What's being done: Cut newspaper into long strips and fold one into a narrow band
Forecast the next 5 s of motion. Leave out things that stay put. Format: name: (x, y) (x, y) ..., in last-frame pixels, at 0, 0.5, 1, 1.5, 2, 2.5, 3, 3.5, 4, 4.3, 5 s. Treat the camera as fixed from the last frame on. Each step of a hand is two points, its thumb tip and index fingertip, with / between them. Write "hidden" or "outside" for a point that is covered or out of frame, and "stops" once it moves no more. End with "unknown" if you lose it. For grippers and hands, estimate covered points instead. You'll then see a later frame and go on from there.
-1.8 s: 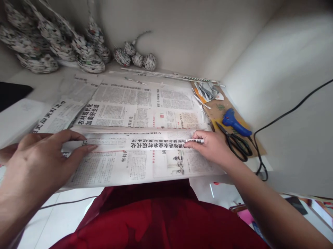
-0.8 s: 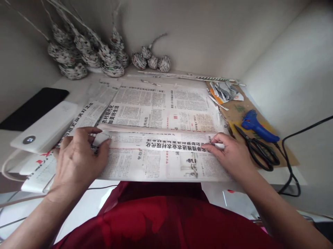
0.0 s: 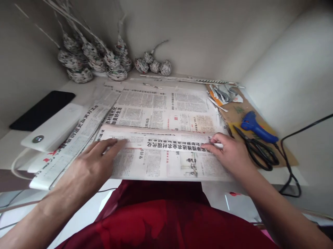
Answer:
folded newspaper strip: (160, 141) (156, 140) (157, 142) (155, 139) (152, 143) (161, 142) (158, 143) (158, 144) (161, 143) (161, 145) (163, 140)
left hand: (109, 156)/(127, 142) (139, 172)/(144, 147) (162, 181)/(170, 147) (178, 190)/(175, 148) (176, 180)/(176, 150) (130, 182)/(119, 138) (144, 188)/(132, 141) (155, 192)/(145, 147) (120, 170)/(107, 146) (136, 141)/(133, 130) (142, 142)/(155, 135)
right hand: (202, 143)/(212, 146) (203, 143)/(210, 145) (208, 140)/(210, 142) (227, 141)/(220, 139) (161, 182)/(174, 147) (192, 182)/(214, 146) (175, 187)/(194, 145) (169, 190)/(180, 148) (199, 178)/(218, 148) (204, 166)/(213, 144) (194, 150)/(191, 137)

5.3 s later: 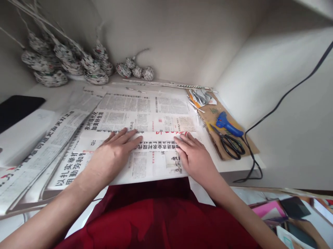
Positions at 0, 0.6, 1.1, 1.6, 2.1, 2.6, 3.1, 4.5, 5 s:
left hand: (126, 147)/(139, 139) (138, 151)/(141, 140) (140, 145)/(140, 128) (146, 151)/(149, 140) (147, 155)/(151, 142) (148, 156)/(151, 143) (145, 144)/(144, 143) (148, 148)/(144, 135) (142, 153)/(143, 143)
right hand: (179, 149)/(174, 139) (179, 147)/(180, 132) (190, 142)/(185, 137) (189, 144)/(185, 139) (178, 157)/(176, 146) (177, 159)/(176, 146) (181, 147)/(177, 151) (187, 145)/(186, 144) unknown

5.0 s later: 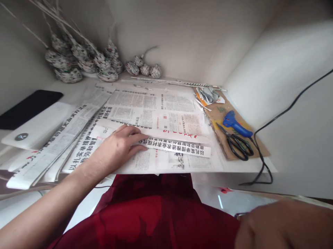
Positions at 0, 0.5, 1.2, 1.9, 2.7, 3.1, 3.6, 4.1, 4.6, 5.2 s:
folded newspaper strip: (153, 140) (156, 139) (148, 133) (153, 129) (150, 140) (146, 142) (145, 142) stops
left hand: (146, 146)/(148, 137) (135, 145)/(150, 139) (129, 133)/(135, 129) (137, 132)/(131, 132) unknown

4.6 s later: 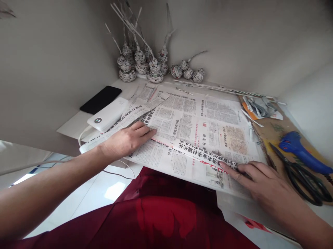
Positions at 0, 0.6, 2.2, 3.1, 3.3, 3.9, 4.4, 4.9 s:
folded newspaper strip: (182, 145) (182, 145) (191, 150) (191, 150) (190, 150) (190, 151) (189, 149) (186, 148)
left hand: (143, 137)/(158, 131) (140, 137)/(158, 131) (156, 145)/(177, 140) (178, 154)/(190, 145) (179, 154)/(189, 145) (170, 150)/(194, 148) stops
right hand: (256, 181)/(222, 164) (253, 179)/(222, 164) (249, 179)/(222, 165) (232, 173)/(222, 162) (231, 175)/(221, 165) (230, 176)/(219, 165) (215, 161)/(209, 156) (233, 170)/(225, 164)

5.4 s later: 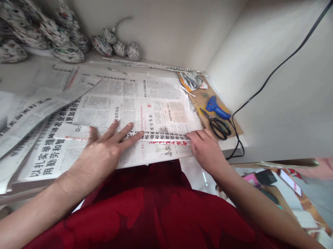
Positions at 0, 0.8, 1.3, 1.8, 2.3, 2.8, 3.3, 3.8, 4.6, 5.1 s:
folded newspaper strip: (133, 135) (132, 134) (130, 134) (129, 134) (127, 135) (127, 134) (127, 135) (125, 135) (121, 136) (121, 137)
left hand: (110, 147)/(140, 133) (110, 146)/(141, 135) (129, 143)/(156, 136) (134, 144)/(156, 138) (131, 147)/(160, 139) (133, 146)/(160, 140) (134, 146)/(160, 140) (135, 146)/(159, 140) (140, 146)/(160, 138) (139, 145)/(159, 138)
right hand: (193, 139)/(186, 137) (197, 143)/(183, 137) (197, 140)/(186, 135) (198, 144)/(189, 134) (195, 147)/(183, 140) (197, 147)/(184, 138) (199, 148)/(185, 138) (205, 154)/(190, 136) (167, 157)/(164, 138) (178, 152)/(183, 132)

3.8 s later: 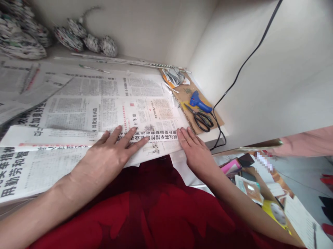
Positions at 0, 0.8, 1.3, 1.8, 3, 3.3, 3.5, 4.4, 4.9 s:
folded newspaper strip: (107, 138) (101, 140) (102, 141) (104, 140) (104, 139) (103, 140) (104, 139) (122, 136) (115, 139)
left hand: (119, 148)/(145, 139) (124, 147)/(146, 137) (123, 147)/(145, 137) (124, 145)/(146, 136) (119, 147)/(143, 137) (119, 147)/(143, 137) (120, 147)/(144, 136) (126, 146)/(127, 130) (85, 156)/(97, 139)
right hand: (191, 148)/(176, 131) (154, 155)/(150, 137) (165, 148)/(169, 128) (160, 146)/(166, 126) (182, 132)/(174, 131) (180, 131)/(175, 131) (182, 130)/(177, 130) (134, 164)/(135, 128) (138, 159)/(136, 127)

